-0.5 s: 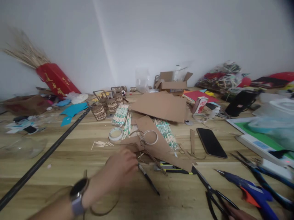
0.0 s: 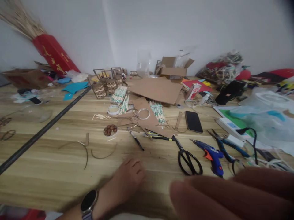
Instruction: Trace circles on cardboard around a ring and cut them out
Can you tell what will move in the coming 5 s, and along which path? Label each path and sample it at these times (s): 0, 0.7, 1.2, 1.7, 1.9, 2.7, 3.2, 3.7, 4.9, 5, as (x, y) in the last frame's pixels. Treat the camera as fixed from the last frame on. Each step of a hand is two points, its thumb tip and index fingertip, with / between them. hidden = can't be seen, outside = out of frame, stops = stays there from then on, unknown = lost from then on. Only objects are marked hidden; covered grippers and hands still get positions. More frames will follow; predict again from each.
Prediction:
black and clear pen: (136, 140) (136, 139) (134, 141) (137, 129) (121, 114) (128, 111) (127, 96) (129, 119) (127, 137) (127, 137)
yellow and black utility knife: (158, 136) (155, 135) (151, 133) (156, 143) (166, 133) (182, 129) stops
thin white tape ring: (143, 114) (143, 114) (143, 114) (143, 114) (143, 114) (143, 114) (143, 114) (143, 114) (150, 111) (155, 115)
small brown cardboard piece: (147, 120) (147, 120) (147, 120) (147, 120) (147, 120) (147, 120) (147, 121) (145, 127) (150, 169) (150, 168)
left hand: (143, 176)/(143, 177) (138, 150)/(144, 149) (139, 148)/(141, 151) (134, 131)/(138, 131) (123, 117)/(122, 116) (128, 116)/(128, 113) (122, 97)/(124, 98) (134, 120)/(132, 121) (141, 185)/(153, 163) (142, 182)/(153, 160)

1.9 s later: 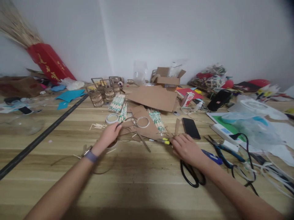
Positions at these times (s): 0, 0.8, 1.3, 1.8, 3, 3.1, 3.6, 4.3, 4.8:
black and clear pen: (120, 123) (127, 119) (126, 105) (131, 129) (128, 148) stops
yellow and black utility knife: (167, 141) (181, 136) stops
thin white tape ring: (143, 122) (143, 122) (143, 122) (143, 122) (149, 119) (155, 124) (156, 175) (150, 174) (146, 176)
small brown cardboard piece: (147, 128) (147, 128) (147, 129) (146, 137) (153, 182) (153, 181) (153, 172) (151, 172) (147, 177)
left hand: (123, 127)/(122, 125) (127, 125)/(127, 121) (122, 107)/(124, 108) (136, 131)/(134, 131) (145, 201)/(156, 174) (145, 198)/(155, 171) (145, 193)/(147, 169) (138, 179)/(143, 163) (133, 187)/(137, 166)
right hand: (173, 144)/(170, 142) (155, 137)/(156, 138) (149, 143)/(149, 144) (160, 140)/(157, 136) (151, 127)/(150, 125) (157, 131)/(155, 131) (159, 186)/(156, 188) (163, 169)/(158, 160) (154, 191)/(154, 167)

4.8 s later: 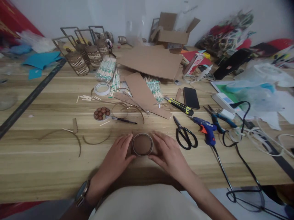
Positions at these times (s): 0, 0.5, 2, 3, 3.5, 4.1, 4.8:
black and clear pen: (123, 120) (123, 120) (123, 120) (120, 119) (147, 122) (158, 151) (158, 151)
left hand: (131, 153)/(133, 136) (130, 152)/(134, 137) (136, 154)/(138, 134) stops
right hand: (150, 154)/(150, 136) (142, 155)/(142, 133) (151, 154)/(148, 128) (130, 122)/(131, 121) (149, 130)/(151, 131) (144, 155)/(145, 138) (145, 155)/(144, 137)

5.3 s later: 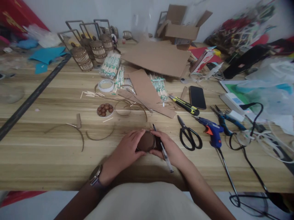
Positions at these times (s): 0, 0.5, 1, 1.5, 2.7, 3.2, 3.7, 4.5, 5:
black and clear pen: (163, 149) (169, 149) (174, 143) (156, 136) (158, 144) (157, 141) (158, 139) (163, 132) (166, 133)
left hand: (143, 152)/(147, 132) (144, 152)/(144, 128) (144, 151)/(143, 125) (144, 151)/(143, 124) (145, 151)/(143, 127) stops
right hand: (149, 150)/(149, 132) (157, 140)/(153, 130) (158, 139)/(155, 139) (145, 138)/(145, 139) (145, 140)/(143, 142) (146, 140)/(145, 142) (147, 141)/(147, 143) (151, 137)/(153, 137) (154, 134)/(156, 137)

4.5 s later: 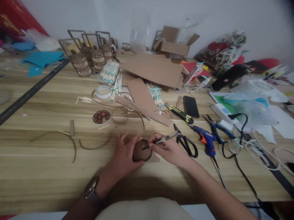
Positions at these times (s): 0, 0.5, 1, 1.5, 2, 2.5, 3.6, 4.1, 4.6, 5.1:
black and clear pen: (161, 141) (163, 142) (162, 144) (159, 146) (160, 145) (157, 147) (161, 150) (157, 151) (159, 144) (159, 144)
small brown cardboard piece: (147, 152) (146, 152) (143, 151) (139, 151) stops
left hand: (140, 161)/(142, 136) (142, 161)/(140, 135) (144, 161)/(139, 134) (142, 160)/(137, 134) (142, 162)/(137, 133) (141, 160)/(137, 133) stops
right hand: (149, 146)/(151, 146) (152, 143)/(154, 146) (149, 148)/(152, 148) (144, 150)/(147, 152) (149, 146)/(150, 148) (143, 147)/(144, 149) (147, 147)/(147, 150) (142, 151)/(144, 154) (148, 152)/(150, 154) (147, 146)/(148, 148)

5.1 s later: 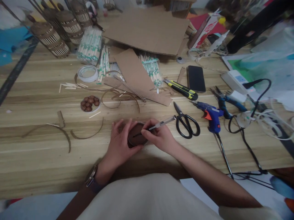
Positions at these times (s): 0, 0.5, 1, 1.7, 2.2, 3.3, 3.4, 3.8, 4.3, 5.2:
black and clear pen: (155, 126) (152, 132) (153, 132) (152, 127) (143, 125) (163, 119) (159, 128) (152, 132) (159, 142) (141, 125)
small brown cardboard piece: (137, 136) (134, 135) (135, 136) (136, 136) (136, 136) (144, 135) (143, 135) (138, 136) stops
right hand: (142, 130)/(144, 132) (137, 135)/(140, 138) (138, 137)/(142, 140) (143, 138)/(145, 140) (141, 135)/(143, 138) (148, 125)/(149, 126) (147, 130)/(146, 131) (141, 134)/(139, 134) (147, 133)/(144, 134) (138, 130)/(142, 133)

